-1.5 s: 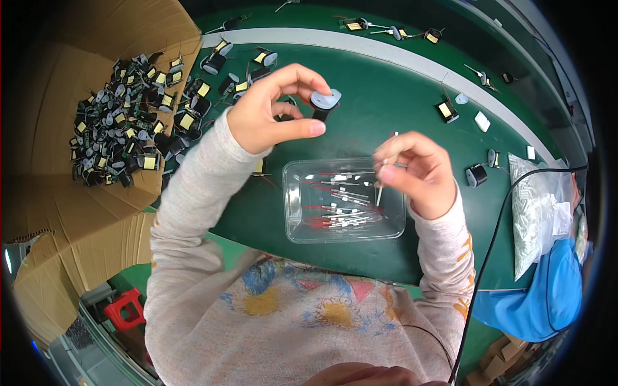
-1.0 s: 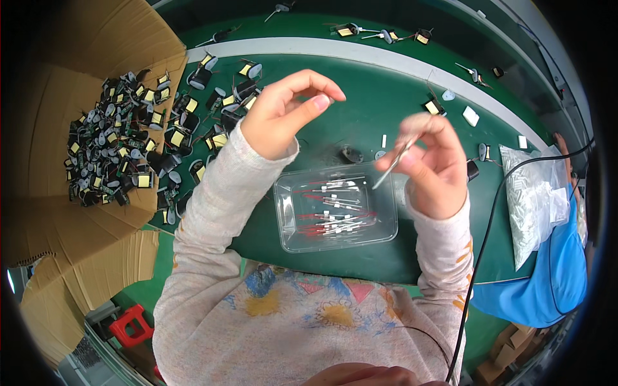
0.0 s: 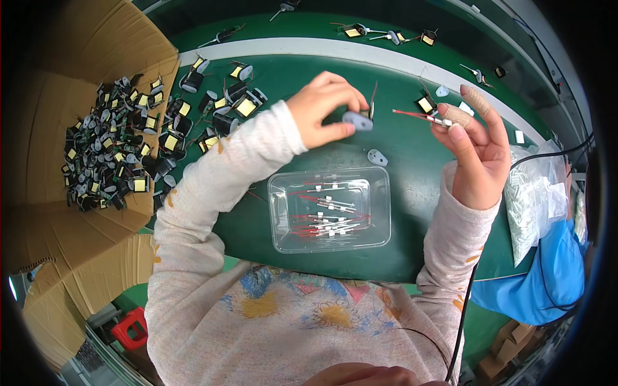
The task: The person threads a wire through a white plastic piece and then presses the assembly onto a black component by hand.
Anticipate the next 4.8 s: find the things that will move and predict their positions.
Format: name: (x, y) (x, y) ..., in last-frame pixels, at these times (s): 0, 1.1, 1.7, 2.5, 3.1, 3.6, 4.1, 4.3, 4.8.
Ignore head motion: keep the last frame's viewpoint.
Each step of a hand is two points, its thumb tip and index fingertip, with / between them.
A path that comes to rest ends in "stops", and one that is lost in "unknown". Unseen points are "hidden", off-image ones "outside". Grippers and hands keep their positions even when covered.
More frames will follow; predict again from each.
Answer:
black component with grey cap: (357, 120) (338, 189) (346, 198) (374, 187) (373, 183) (374, 185) (375, 179) (381, 189) (380, 187)
white tube with red wires: (435, 120) (398, 180) (407, 192) (446, 203) (439, 210) (425, 228) (417, 231) (416, 215) (420, 209)
left hand: (349, 127)/(355, 112) (342, 230)/(361, 188) (347, 229)/(370, 197) (372, 209)/(377, 167) (369, 201)/(368, 166) (365, 196)/(362, 166) (361, 191)/(358, 161) (362, 200)/(366, 168) (369, 203)/(357, 177)
right hand: (450, 127)/(464, 89) (393, 177)/(416, 130) (389, 201)/(398, 179) (433, 210)/(449, 187) (433, 213)/(449, 190) (414, 227)/(433, 217) (406, 226)/(423, 211) (397, 211)/(413, 194) (397, 199)/(412, 186)

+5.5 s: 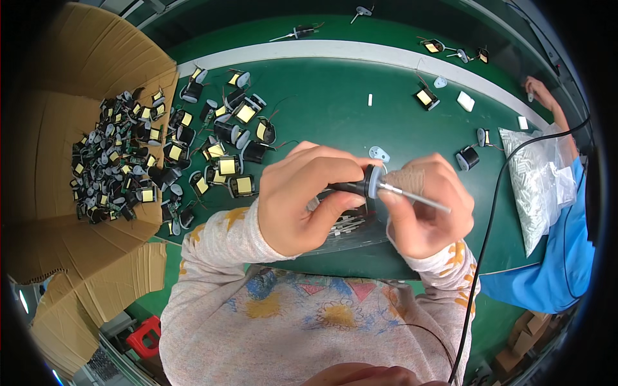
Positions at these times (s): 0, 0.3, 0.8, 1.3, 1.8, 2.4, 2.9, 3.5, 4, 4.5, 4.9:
black component with grey cap: (361, 183) (350, 177) (353, 155) (317, 30) (323, 36) stops
white tube with red wires: (410, 195) (415, 182) (410, 159) (340, 29) (346, 34) stops
black component with grey cap: (266, 132) (266, 132) (266, 132) (266, 132) (260, 118) (253, 101) (317, 154) (334, 195) (342, 153) (346, 175) (345, 177)
white tube with red wires: hidden hidden hidden hidden hidden (353, 158) (383, 133) (393, 170) (441, 167) (419, 201) (405, 213)
left hand: (358, 194)/(351, 170) (357, 186)/(349, 166) (363, 166)/(352, 146) (326, 23)/(313, 6) (260, 132)/(273, 116) (255, 106)/(257, 88) (320, 179)/(327, 144) (336, 230)/(349, 193) (344, 175)/(344, 119) (349, 195)/(341, 149) (347, 190)/(345, 151)
right hand: (381, 187)/(393, 177) (383, 179)/(394, 166) (382, 161)/(396, 147) (352, 191)/(350, 181) (338, 197)/(333, 191) (353, 179)/(337, 142) (409, 141)/(408, 98) (369, 185)/(374, 157) (432, 169)/(439, 153) (391, 213)/(415, 184) (391, 213)/(414, 200)

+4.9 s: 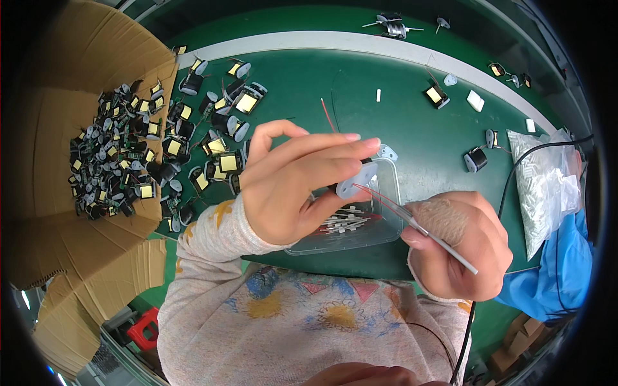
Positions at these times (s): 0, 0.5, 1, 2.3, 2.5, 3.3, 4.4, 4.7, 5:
black component with grey cap: (353, 179) (352, 180) (351, 184) (349, 183) (350, 181) (354, 193) (341, 186) (347, 176) (381, 93)
white tube with red wires: (418, 227) (410, 237) (422, 244) (408, 253) (405, 257) (424, 204) (395, 209) (404, 168) (418, 80)
left hand: (356, 194)/(358, 157) (357, 199)/(347, 163) (356, 199)/(343, 166) (351, 203)/(338, 164) (349, 197)/(341, 164) (367, 228)/(347, 186) (358, 205)/(340, 182) (366, 192)/(349, 167) (386, 91)/(378, 77)
right hand: (403, 225)/(429, 214) (384, 237)/(416, 220) (390, 240)/(416, 218) (376, 239)/(409, 226) (371, 235)/(399, 224) (384, 202)/(402, 182) (369, 189)/(377, 177) (370, 170)/(382, 157) (406, 113)/(417, 91)

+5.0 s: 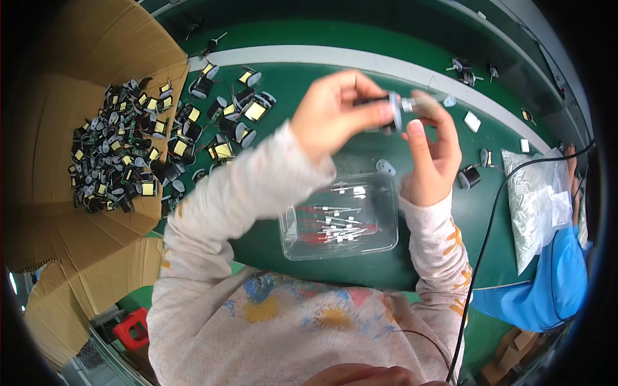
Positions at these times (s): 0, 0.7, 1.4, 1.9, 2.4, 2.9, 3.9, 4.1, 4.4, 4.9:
black component with grey cap: (382, 112) (315, 29) stops
white tube with red wires: (417, 102) (336, 24) stops
black component with grey cap: (265, 99) (265, 99) (262, 106) (288, 106) (321, 165) (337, 198) (348, 215) (349, 216) (366, 190) (374, 205)
white tube with red wires: hidden hidden (376, 164) (382, 166) (395, 150) (386, 175) (412, 182) (432, 182) (473, 202) (453, 204)
left hand: (387, 109)/(380, 96) (253, 96)/(250, 89) (266, 112)/(259, 96) (282, 93)/(302, 66) (336, 186)/(350, 150) (344, 217)/(359, 191) (352, 240)/(370, 209) (354, 214)/(380, 204) (374, 216)/(379, 166) (372, 224)/(377, 186)
right hand: (404, 130)/(415, 110) (340, 217)/(334, 212) (380, 162)/(367, 146) (394, 156)/(388, 134) (408, 156)/(431, 113) (392, 177)/(410, 127) (388, 195)/(399, 170) (413, 189)/(425, 171) (468, 208)/(483, 189) (436, 209)/(458, 194)

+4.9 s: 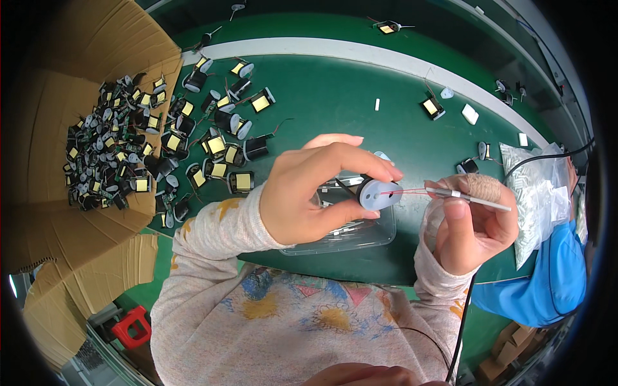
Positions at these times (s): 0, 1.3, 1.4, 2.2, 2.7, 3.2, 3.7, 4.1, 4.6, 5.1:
black component with grey cap: (376, 193) (360, 185) (364, 186) (365, 187) (363, 191) (362, 190) (358, 191) (358, 191) (357, 190) (357, 186)
white tube with red wires: (456, 195) (421, 236) (425, 237) (424, 235) (423, 237) (421, 239) (418, 242) (411, 244) (413, 242) (421, 232)
left hand: (372, 216)/(378, 175) (361, 200)/(365, 168) (360, 198)/(365, 168) (360, 199)/(376, 170) (360, 203)/(366, 171) (359, 203)/(362, 169) (360, 209)/(358, 172) (354, 200)/(368, 174) (352, 197)/(367, 171) (348, 190)/(365, 169)
right hand: (439, 200)/(461, 184) (409, 231)/(434, 220) (410, 230)/(435, 219) (407, 232)/(434, 215) (404, 238)/(432, 221) (411, 238)/(433, 220) (400, 246)/(428, 229) (401, 244)/(423, 234) (403, 242)/(423, 229) (406, 234)/(429, 218)

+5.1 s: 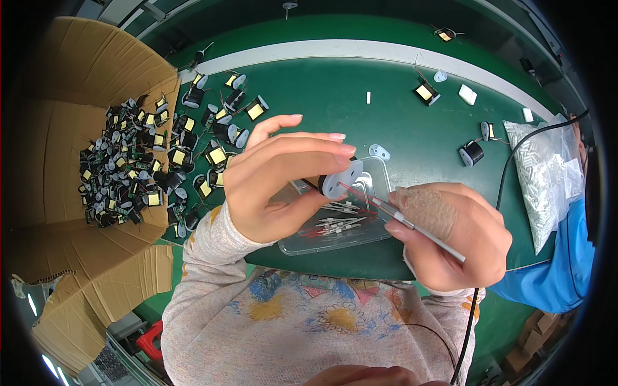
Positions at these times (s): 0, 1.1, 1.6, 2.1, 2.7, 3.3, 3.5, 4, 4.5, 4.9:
black component with grey cap: (338, 179) (339, 186) (347, 197) (346, 193) (342, 202) (322, 137) (335, 90) (305, 20) (298, 33) (298, 33)
white tube with red wires: (405, 221) (400, 226) (388, 222) (399, 214) (404, 213) (389, 102) (396, 68) (320, 14) (320, 28) (320, 28)
black component with yellow label: (256, 109) (256, 109) (256, 109) (256, 109) (256, 109) (256, 109) (256, 109) (256, 109) (266, 99) (279, 86)
left hand: (332, 185)/(340, 161) (338, 195)/(339, 164) (339, 203)/(346, 171) (346, 215)/(330, 190) (350, 215)/(338, 194) (348, 143)/(339, 123) (358, 96)/(349, 79) (308, 26)/(300, 22) (268, 109)/(268, 102) (283, 100)/(271, 71)
right hand: (392, 225)/(409, 204) (389, 233)/(405, 206) (379, 220)/(390, 199) (378, 203)/(385, 181) (370, 208)/(376, 191) (366, 116)/(376, 116) (381, 78)/(386, 82) (342, 193)/(335, 174) (340, 208)/(332, 198) (334, 210)/(319, 202)

